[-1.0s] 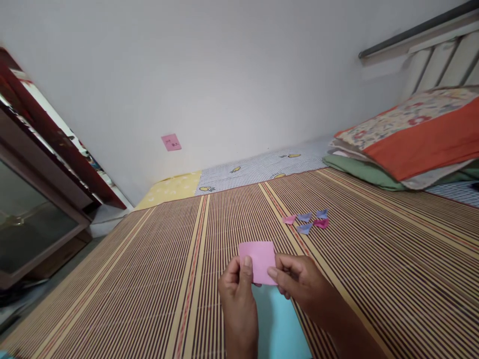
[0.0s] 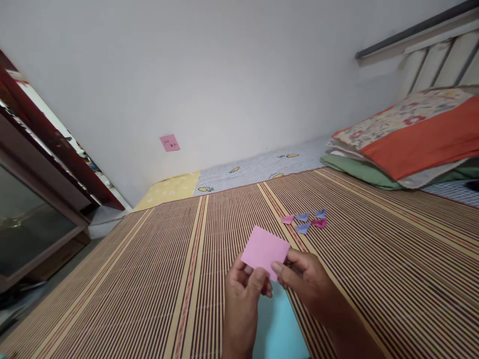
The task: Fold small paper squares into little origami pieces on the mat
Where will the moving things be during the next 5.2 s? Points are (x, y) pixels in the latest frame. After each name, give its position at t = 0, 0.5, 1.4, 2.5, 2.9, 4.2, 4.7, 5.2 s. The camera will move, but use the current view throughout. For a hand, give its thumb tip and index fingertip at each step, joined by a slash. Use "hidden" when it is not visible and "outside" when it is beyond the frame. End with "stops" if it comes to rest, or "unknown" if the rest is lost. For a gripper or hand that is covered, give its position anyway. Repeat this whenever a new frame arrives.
left hand: (265, 261)/(266, 266) (271, 266)/(273, 276) (271, 270)/(274, 285) (251, 261)/(252, 281) (246, 259)/(251, 274) (253, 258)/(257, 277) (257, 258)/(261, 280) (259, 261)/(263, 281)
right hand: (270, 264)/(274, 280) (270, 257)/(272, 272) (280, 251)/(290, 270) (277, 252)/(281, 270) (264, 273)/(265, 286) (269, 257)/(281, 279) (278, 253)/(277, 278) (277, 250)/(283, 273)

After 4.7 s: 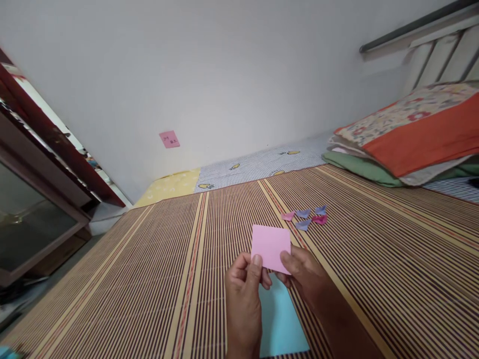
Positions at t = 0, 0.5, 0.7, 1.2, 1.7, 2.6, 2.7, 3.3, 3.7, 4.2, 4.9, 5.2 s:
pink origami paper: (271, 247) (272, 247) (274, 249) (268, 250) (269, 246) (279, 245) (278, 245) (264, 249) (259, 247) (253, 245) (254, 242) (248, 251)
left hand: (258, 254)/(262, 275) (260, 256)/(264, 276) (259, 255)/(263, 278) (253, 254)/(257, 279) (253, 255)/(258, 276) (274, 264)/(270, 266) (274, 263)/(271, 266) (277, 260)/(284, 272) (260, 251)/(263, 271) (251, 249)/(257, 263) (258, 252)/(255, 253) (258, 253)/(253, 252)
right hand: (279, 248)/(278, 273) (278, 245)/(284, 268) (282, 249)/(283, 264) (311, 235)/(304, 257) (274, 262)/(282, 283) (289, 235)/(291, 253) (288, 235)/(289, 252) (277, 242)/(279, 257) (283, 247)/(276, 223) (278, 264)/(264, 268) (271, 260)/(263, 269) (267, 266)/(260, 272)

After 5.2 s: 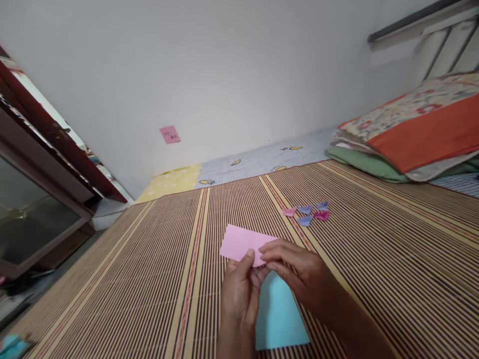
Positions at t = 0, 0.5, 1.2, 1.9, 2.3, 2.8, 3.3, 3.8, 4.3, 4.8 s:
pink origami paper: (249, 246) (255, 243) (263, 245) (270, 244) (271, 240) (272, 237) (272, 239) (273, 239) (272, 241) (264, 243)
left hand: (259, 248)/(254, 247) (258, 244)/(262, 242) (272, 251)/(263, 228) (279, 256)/(275, 238) (288, 256)/(280, 246) (284, 250)/(278, 238) (283, 249)/(280, 247) (283, 250)/(278, 249) (283, 250)/(279, 246) (274, 250)/(273, 255)
right hand: (269, 261)/(262, 267) (280, 247)/(277, 255) (281, 240)/(283, 247) (288, 239)/(292, 250) (288, 236)/(293, 246) (290, 236)/(294, 244) (290, 235)/(294, 245) (290, 236)/(296, 244) (288, 236)/(294, 245) (282, 240)/(290, 243)

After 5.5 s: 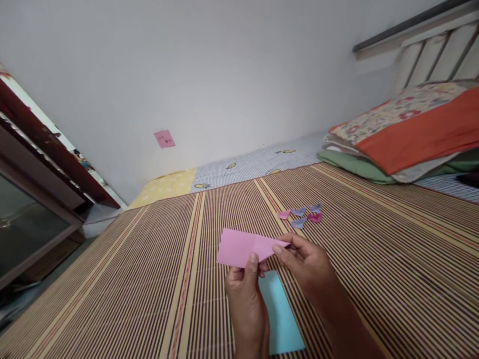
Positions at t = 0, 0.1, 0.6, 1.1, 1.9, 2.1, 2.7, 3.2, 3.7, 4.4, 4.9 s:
pink origami paper: (249, 248) (247, 248) (246, 249) (248, 248) (244, 247) (254, 248) (253, 250) (243, 248) (237, 244) (238, 243) (258, 245)
left hand: (255, 251)/(256, 254) (252, 251)/(255, 255) (254, 252)/(256, 257) (257, 253)/(255, 252) (255, 252)/(255, 254) (260, 253)/(262, 259) (261, 253)/(261, 262) (250, 251)/(249, 252) (244, 251)/(239, 248) (243, 248)/(241, 249) (263, 253)/(264, 255)
right hand: (273, 244)/(272, 244) (274, 243)/(274, 237) (276, 242)/(281, 247) (278, 242)/(282, 235) (277, 243)/(281, 238) (273, 256)/(280, 263) (269, 257)/(278, 272) (269, 252)/(272, 263) (268, 251)/(259, 256) (275, 247)/(274, 252) (271, 244)/(276, 262)

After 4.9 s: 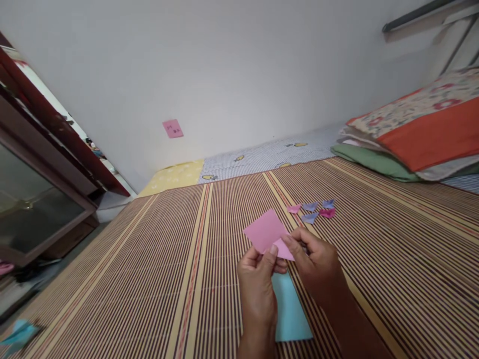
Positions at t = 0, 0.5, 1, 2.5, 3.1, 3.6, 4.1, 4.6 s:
pink origami paper: (272, 235) (272, 238) (261, 239) (294, 274) (260, 245) (265, 237) (270, 243) (274, 246)
left hand: (277, 243)/(276, 246) (282, 246)/(282, 250) (268, 243)/(269, 250) (275, 249)/(274, 268) (252, 239)/(255, 249) (263, 241)/(265, 251) (273, 247)/(275, 255) (279, 253)/(281, 262)
right hand: (285, 235)/(290, 253) (286, 237)/(293, 255) (275, 248)/(282, 260) (290, 247)/(287, 249) (276, 257)/(263, 259) (279, 242)/(278, 251) (281, 245)/(286, 257) (284, 245)/(290, 258)

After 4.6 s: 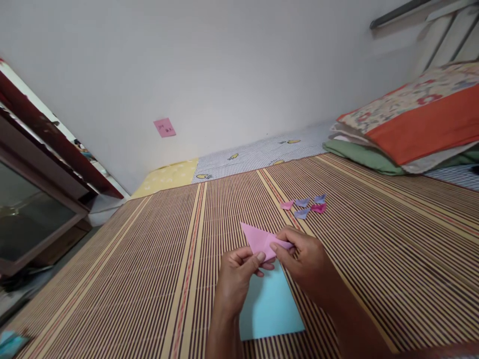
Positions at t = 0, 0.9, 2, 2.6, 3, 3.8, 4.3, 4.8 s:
pink origami paper: (264, 243) (268, 244) (261, 237) (262, 236) (261, 236) (275, 252) (276, 237) (275, 236)
left hand: (269, 250)/(272, 258) (275, 253)/(276, 263) (265, 243)/(269, 251) (266, 243)/(270, 253) (265, 243)/(270, 252) (278, 261)/(281, 273) (276, 250)/(272, 256) (267, 246)/(272, 260)
right hand: (275, 242)/(280, 254) (278, 242)/(282, 250) (272, 234)/(276, 232) (271, 234)/(273, 238) (282, 227)/(282, 240) (280, 242)/(278, 246) (282, 229)/(286, 243) (282, 229)/(284, 241)

